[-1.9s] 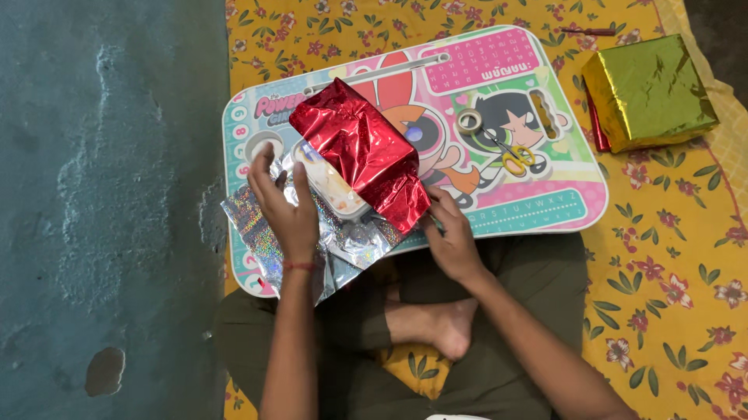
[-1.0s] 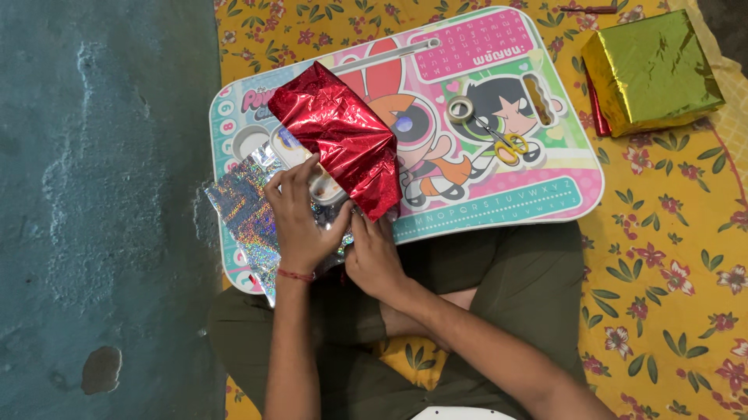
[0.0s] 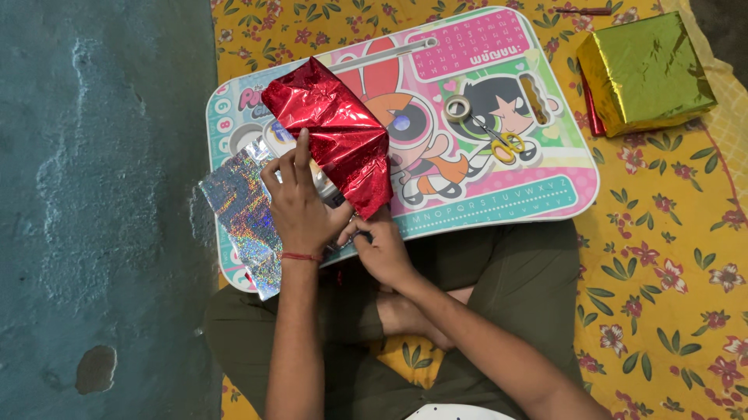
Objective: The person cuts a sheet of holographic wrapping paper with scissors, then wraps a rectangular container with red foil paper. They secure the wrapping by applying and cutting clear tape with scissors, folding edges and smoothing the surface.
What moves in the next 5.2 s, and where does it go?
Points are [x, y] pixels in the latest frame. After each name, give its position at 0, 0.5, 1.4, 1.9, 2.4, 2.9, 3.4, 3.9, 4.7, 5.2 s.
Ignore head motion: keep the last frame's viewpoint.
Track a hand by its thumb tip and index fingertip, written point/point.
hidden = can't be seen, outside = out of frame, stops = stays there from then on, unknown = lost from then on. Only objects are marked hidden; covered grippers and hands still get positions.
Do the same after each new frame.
roll of clear tape: [456, 108] [456, 108] [455, 117] [440, 161] [411, 242] [454, 246] [494, 208] [479, 196] [466, 198] [448, 188]
red foil wrapping paper with silver holographic back: [318, 161] [317, 165] [311, 168] [294, 146] stops
rectangular plastic container: [303, 157] [301, 161] [301, 164] [282, 142] stops
left hand: [350, 193]/[302, 129] [356, 192]/[316, 132] [348, 192]/[301, 138] [327, 225]/[290, 188] [420, 263]/[387, 215] [437, 246]/[393, 193] [466, 212]/[433, 143] [435, 175]/[430, 119] [453, 219]/[454, 204] [446, 202]/[441, 169]
right hand: [357, 238]/[345, 237] [347, 244]/[344, 238] [465, 138]/[468, 102] [449, 183]/[473, 124] [440, 271]/[450, 197] [460, 266]/[468, 246] [486, 253]/[502, 243] [471, 254]/[482, 241] [485, 260]/[506, 250] [453, 253]/[462, 240]

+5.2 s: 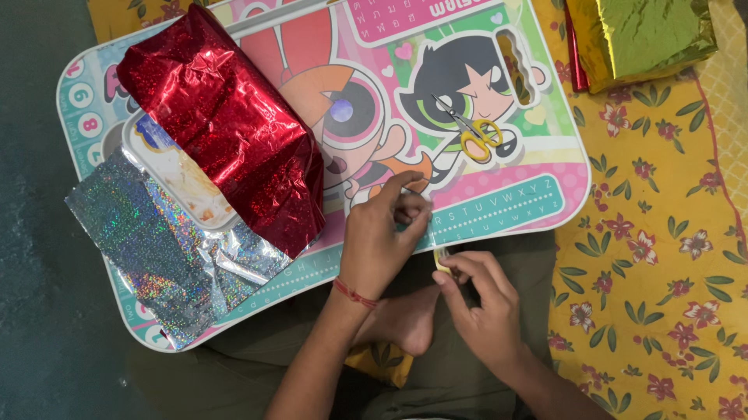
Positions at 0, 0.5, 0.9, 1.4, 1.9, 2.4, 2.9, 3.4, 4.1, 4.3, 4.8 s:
roll of clear tape: [443, 261] [444, 257] [444, 263] [441, 268] [437, 269] [437, 267] [443, 275] [440, 275] [428, 274] [433, 278] [436, 275]
yellow-handled scissors: [471, 132] [471, 132] [471, 132] [471, 132] [471, 132] [471, 132] [471, 132] [471, 131] [496, 189] [504, 255] [488, 248]
left hand: [428, 215]/[419, 171] [409, 233]/[395, 212] [431, 255]/[426, 245] [435, 250]/[434, 246] [431, 250]/[434, 251] [427, 250]/[439, 253] [431, 258]/[448, 253] [429, 257]/[444, 257] [414, 253]/[436, 252] [424, 256]/[436, 251] [432, 253]/[439, 252]
right hand: [438, 275]/[448, 260] [449, 274]/[459, 245] [451, 276]/[454, 253] [440, 215]/[450, 201] [418, 183]/[437, 196] [447, 222]/[452, 203] [436, 219]/[458, 211] [479, 142]/[487, 125] [501, 201]/[494, 171] [518, 262]/[492, 239] [493, 256]/[483, 253]

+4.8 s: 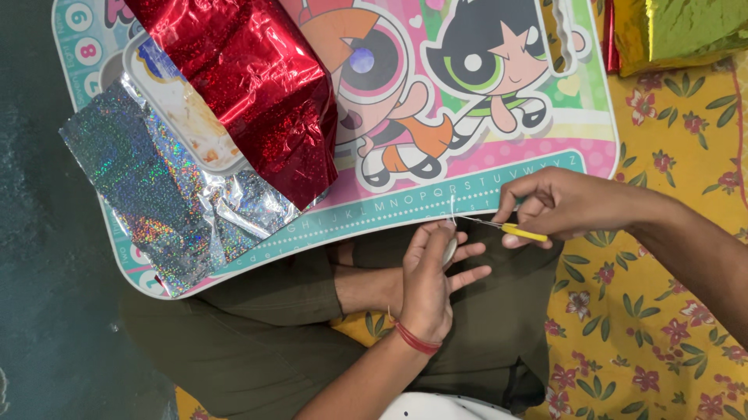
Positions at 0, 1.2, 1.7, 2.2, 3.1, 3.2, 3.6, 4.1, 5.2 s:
roll of clear tape: [448, 250] [444, 248] [406, 255] [427, 187] [417, 218] [434, 241] [470, 266] [481, 245] [478, 242]
yellow-handled scissors: [506, 228] [496, 219] [494, 218] [494, 229] [524, 219] [528, 213] [519, 224] [493, 207] [544, 230]
left hand: [447, 226]/[454, 227] [439, 226]/[450, 228] [436, 244]/[416, 239] [460, 203]/[434, 169] [458, 221]/[437, 205] [470, 244]/[459, 221] [479, 272]/[485, 246] [474, 227]/[485, 238] [471, 228]/[481, 222]
right hand: [512, 236]/[500, 232] [507, 221]/[491, 218] [504, 220]/[490, 214] [501, 240]/[488, 226] [511, 241]/[508, 211] [512, 234]/[515, 205] [507, 241]/[509, 215] [495, 209]/[497, 187] [552, 244]/[529, 226]

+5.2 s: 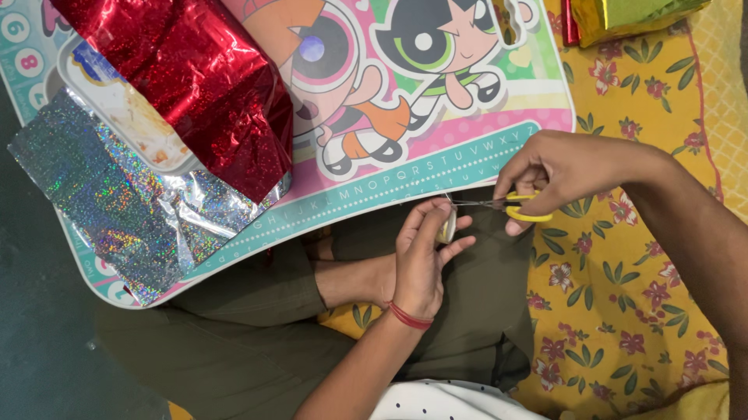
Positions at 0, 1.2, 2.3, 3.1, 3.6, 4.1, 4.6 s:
roll of clear tape: [448, 224] [450, 243] [492, 236] [486, 225] [485, 225] [495, 235] [473, 252]
yellow-handled scissors: [510, 205] [499, 216] [513, 186] [546, 210] [531, 205] [524, 202] [517, 197]
left hand: [439, 210]/[449, 204] [443, 222]/[454, 223] [492, 233]/[492, 220] [478, 204]/[484, 206] [478, 204]/[485, 205] [490, 215]/[497, 213] [476, 255]/[475, 231]
right hand: [519, 219]/[497, 203] [505, 225]/[489, 218] [521, 202]/[507, 170] [547, 232]/[526, 202] [541, 217]/[517, 201] [541, 206]/[518, 201] [524, 213]/[506, 192]

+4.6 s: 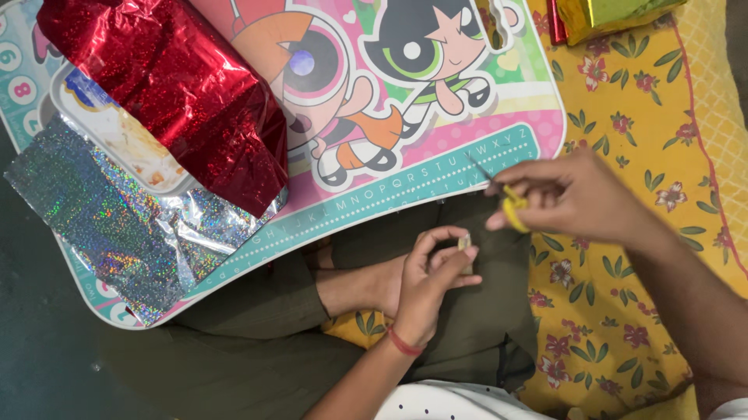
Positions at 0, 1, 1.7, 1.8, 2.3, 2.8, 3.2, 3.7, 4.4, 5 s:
roll of clear tape: [464, 252] [397, 270] [502, 264] [502, 250] [500, 225] [499, 222] [498, 225] [499, 229] [514, 239] [525, 231]
yellow-handled scissors: [505, 196] [405, 230] [520, 204] [520, 187] [511, 143] [556, 211] [541, 207] [540, 205] [549, 205] [539, 166]
left hand: [467, 255]/[465, 232] [407, 276]/[399, 254] [508, 236]/[499, 253] [504, 220]/[497, 242] [492, 202]/[500, 201] [491, 207]/[494, 202] [492, 208]/[496, 204] [494, 210]/[498, 208] [529, 251]/[518, 222] [519, 205]/[520, 226]
right hand: [512, 211]/[494, 191] [421, 243]/[394, 215] [527, 226]/[521, 194] [527, 206]/[520, 171] [511, 174]/[520, 134] [559, 245]/[537, 211] [546, 233]/[523, 208] [546, 232]/[525, 213] [540, 225]/[532, 195] [547, 184]/[537, 150]

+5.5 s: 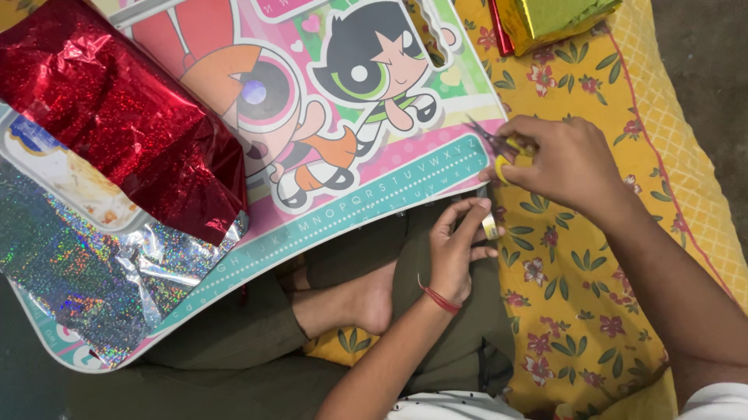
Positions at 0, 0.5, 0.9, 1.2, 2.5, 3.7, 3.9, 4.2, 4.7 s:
roll of clear tape: [489, 225] [488, 222] [489, 223] [493, 231] [528, 197] [515, 199] stops
yellow-handled scissors: [503, 149] [537, 200] [524, 197] [540, 204] [517, 139] [562, 157] [553, 159] [552, 158] [547, 166]
left hand: [483, 205]/[485, 201] [480, 203]/[480, 200] [482, 206]/[481, 203] [486, 215]/[486, 211] [509, 174]/[522, 189] [512, 179]/[500, 174] [504, 183]/[498, 179] [505, 182]/[503, 178] [504, 182]/[507, 180]
right hand: [503, 169]/[502, 137] [536, 228]/[518, 195] [526, 226]/[511, 201] [547, 235]/[528, 216] [527, 151]/[505, 124] [572, 165]/[541, 157] [563, 175]/[533, 158] [566, 165]/[533, 158] [568, 164]/[541, 175]

